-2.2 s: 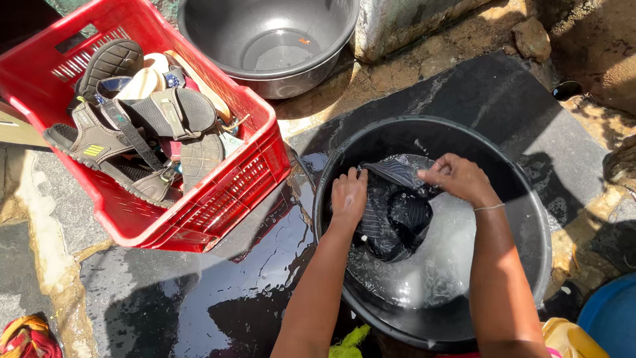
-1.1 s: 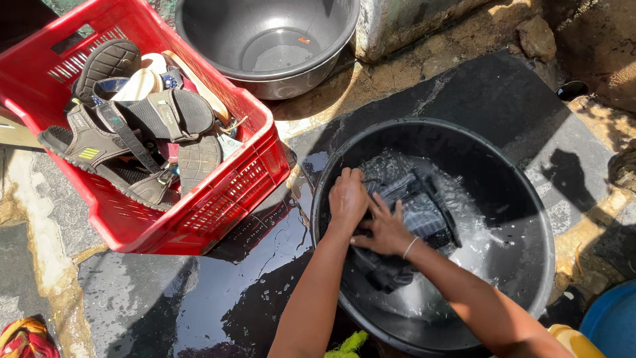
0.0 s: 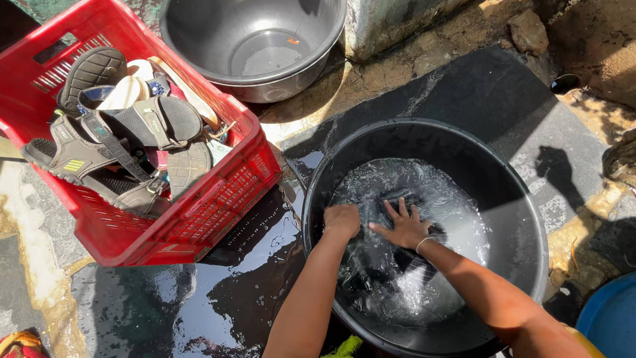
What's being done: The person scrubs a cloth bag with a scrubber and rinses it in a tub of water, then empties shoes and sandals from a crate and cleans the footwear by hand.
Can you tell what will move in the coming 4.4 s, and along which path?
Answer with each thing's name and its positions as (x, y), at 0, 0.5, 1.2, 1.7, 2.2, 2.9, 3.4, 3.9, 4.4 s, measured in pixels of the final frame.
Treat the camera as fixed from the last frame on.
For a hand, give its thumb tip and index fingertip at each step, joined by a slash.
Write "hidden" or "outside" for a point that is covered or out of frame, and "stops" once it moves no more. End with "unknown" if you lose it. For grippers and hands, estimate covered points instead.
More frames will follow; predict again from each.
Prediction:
dark striped cloth bag: (386, 234) (385, 241) (417, 213) (412, 225) (410, 229) (402, 251) (394, 242) (433, 202) (380, 229)
left hand: (349, 224)/(350, 219) (352, 221)/(349, 215) (342, 188)/(339, 159) (380, 222)/(372, 205) (387, 208)/(368, 212) (406, 274)/(394, 217) (388, 222)/(381, 219) (388, 201)/(395, 179) (395, 279)/(380, 228)
right hand: (370, 229)/(386, 200) (376, 221)/(395, 200) (400, 181)/(413, 169) (358, 255)/(362, 227) (358, 247)/(361, 230) (400, 225)/(408, 207) (402, 205)/(418, 200) (432, 158)/(438, 151) (379, 235)/(384, 226)

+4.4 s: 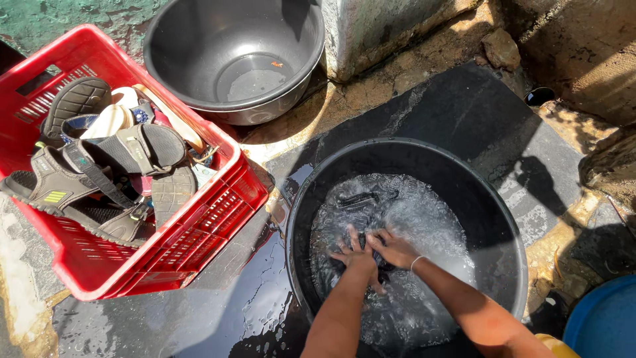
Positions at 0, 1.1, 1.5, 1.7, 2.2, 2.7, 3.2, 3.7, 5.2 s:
dark striped cloth bag: (370, 239) (406, 224) (400, 261) (402, 251) (401, 258) (393, 207) (372, 239) (381, 229) (397, 249)
left hand: (386, 289)/(370, 238) (389, 212)/(376, 178) (391, 271)/(375, 232) (396, 285)/(379, 248) (383, 258)/(374, 250) (372, 188)/(366, 190) (320, 210)/(317, 203) (325, 216)/(314, 205) (317, 211)/(315, 201)
right hand: (369, 246)/(375, 236) (412, 171)/(426, 180) (382, 226)/(387, 226) (374, 241)/(390, 238) (390, 241)/(397, 236) (410, 248)/(400, 182) (341, 271)/(337, 217) (353, 266)/(353, 236) (334, 265)/(338, 235)

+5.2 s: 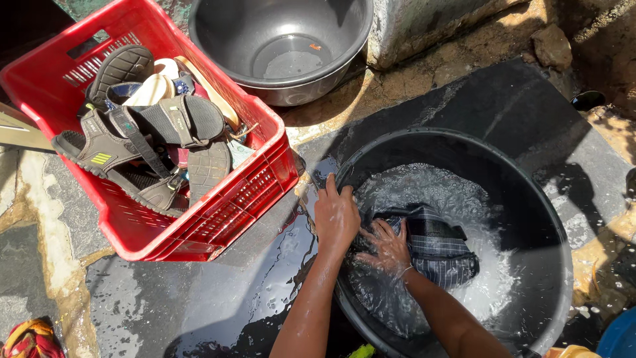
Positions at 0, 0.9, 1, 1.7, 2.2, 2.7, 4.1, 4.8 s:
dark striped cloth bag: (422, 249) (425, 246) (425, 249) (416, 259) (397, 265) (415, 244) (400, 214) (389, 230)
left hand: (349, 201)/(348, 190) (346, 207)/(347, 191) (345, 205)/(348, 190) (346, 205)/(348, 188) (347, 209)/(347, 191) (345, 210)/(347, 192) (351, 199)/(350, 184) (354, 225)/(348, 197)
right hand: (355, 258)/(361, 228) (367, 246)/(380, 232) (364, 252)/(380, 228) (386, 224)/(398, 203) (380, 226)/(392, 220) (363, 257)/(381, 236) (362, 255)/(379, 222) (385, 226)/(398, 210)

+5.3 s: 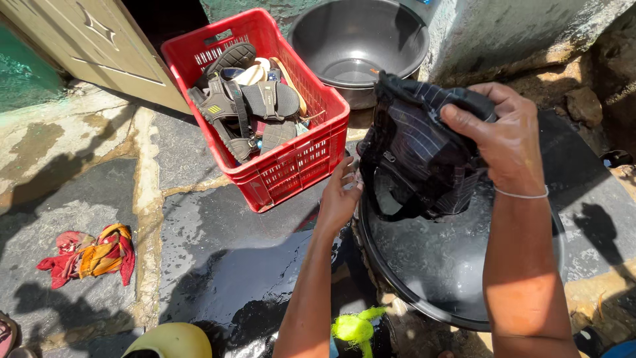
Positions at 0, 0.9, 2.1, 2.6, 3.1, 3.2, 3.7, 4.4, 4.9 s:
dark striped cloth bag: (422, 149) (303, 139) outside (128, 348) stops
red plastic crate: (258, 111) (258, 111) (258, 111) (258, 111) (245, 101) (246, 101) (239, 117) (202, 141) (212, 145)
left hand: (362, 187)/(350, 157) (278, 183)/(288, 178) (324, 243)/(323, 236) (313, 208)/(309, 196) (315, 128)/(300, 121) (316, 128)/(302, 128) (263, 148)/(263, 167) (297, 124)/(274, 127) (275, 158)/(273, 158)
right hand: (445, 111)/(457, 100) (354, 79)/(354, 77) outside (277, 218)/(265, 209) (458, 213)/(446, 211) (448, 202)/(435, 199) (356, 144)/(349, 140) (350, 179)/(354, 175) (348, 182)/(353, 181)

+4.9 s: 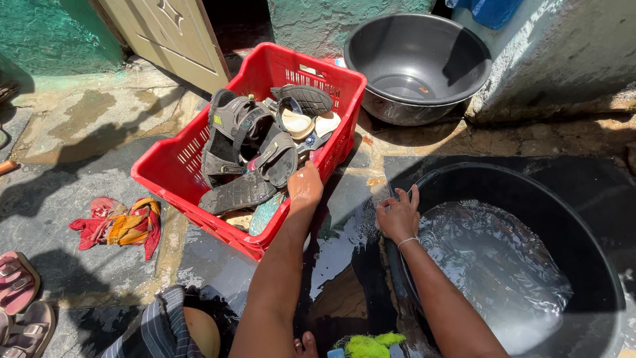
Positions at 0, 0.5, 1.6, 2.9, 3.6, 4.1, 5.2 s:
red plastic crate: (256, 149) (283, 177) stops
large black wash tub: (509, 265) (509, 265) (509, 265) (509, 265) (509, 265) (507, 287) (546, 296)
grey strap sandal with green stripes: (227, 134) (227, 134) (227, 134) (335, 140) (329, 132) (343, 287) (386, 280)
grey strap sandal: (273, 154) (273, 154) (327, 142) (317, 308) stops
left hand: (311, 172)/(309, 172) (318, 201)/(297, 218) (340, 165)/(332, 121) (333, 191)/(337, 185) (320, 139)/(319, 122) (348, 259)/(357, 230) (394, 300)/(395, 266)
right hand: (378, 210)/(383, 210) (415, 200)/(424, 202) (428, 146)/(415, 142) (427, 238)/(421, 240) (424, 234)/(422, 234) (426, 202)/(413, 200) (451, 211)/(452, 231)

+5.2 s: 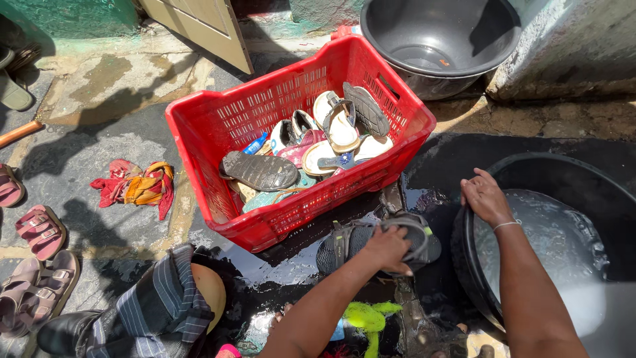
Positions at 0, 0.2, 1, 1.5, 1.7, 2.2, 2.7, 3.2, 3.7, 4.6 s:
red plastic crate: (298, 142) (298, 142) (304, 167) stops
large black wash tub: (558, 254) (559, 252) (555, 236) stops
dark-soled sandal: (367, 109) (367, 109) (367, 109) (373, 142) (382, 137) (480, 98) (453, 165) (453, 165) hidden hidden
cream sandal with navy strap: (337, 121) (337, 121) (337, 121) (337, 144) (341, 148) (345, 148) (344, 128) (442, 71) (455, 182) (450, 199)
cream sandal with navy strap: (346, 156) (346, 156) (346, 156) (346, 156) (346, 156) (346, 156) (346, 156) (346, 156) (356, 184) (408, 103)
left hand: (404, 265)/(405, 233) (413, 211)/(411, 198) (384, 193)/(371, 198) (356, 180)/(347, 162) (358, 198)/(351, 168) (358, 194)/(355, 172) (348, 162)/(340, 147) (365, 162)/(349, 145) (364, 201)/(350, 179) (361, 161)/(334, 138)
right hand: (464, 180)/(464, 201) (474, 186)/(475, 207) (476, 165)/(485, 166) (370, 171)/(378, 169) (391, 136)/(398, 134) (511, 94)/(502, 104) (393, 154)/(405, 116) (427, 108)/(456, 89) (463, 182)/(462, 174) (434, 128)/(459, 118)

